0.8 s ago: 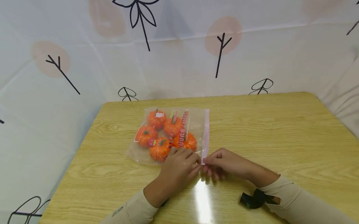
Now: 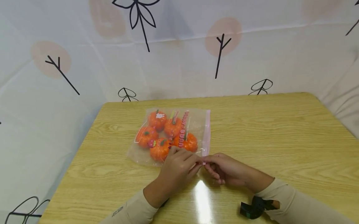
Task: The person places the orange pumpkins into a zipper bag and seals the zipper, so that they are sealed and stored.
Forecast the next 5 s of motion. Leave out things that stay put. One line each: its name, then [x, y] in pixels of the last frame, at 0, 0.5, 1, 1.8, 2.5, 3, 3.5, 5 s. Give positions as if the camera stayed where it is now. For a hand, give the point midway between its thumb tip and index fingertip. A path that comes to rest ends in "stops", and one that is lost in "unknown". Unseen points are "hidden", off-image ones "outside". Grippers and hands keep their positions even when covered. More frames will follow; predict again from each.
clear zipper bag of orange pumpkins: [171, 136] [171, 137] [171, 136] [174, 138] [177, 139] [178, 140] [179, 140] [183, 141]
left hand: [207, 163] [208, 164] [208, 166] [211, 171] [214, 173] [214, 175] [215, 176] [215, 178]
right hand: [212, 166] [212, 165] [212, 162] [215, 156] [218, 153] [219, 152] [220, 150] [225, 144]

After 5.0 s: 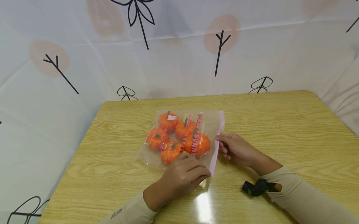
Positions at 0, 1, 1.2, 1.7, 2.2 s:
clear zipper bag of orange pumpkins: [183, 140] [189, 142] [190, 143] [191, 144] [192, 145]
left hand: [216, 177] [218, 181] [219, 183] [220, 187] [219, 192]
right hand: [225, 143] [233, 134] [235, 132] [237, 130] [240, 128]

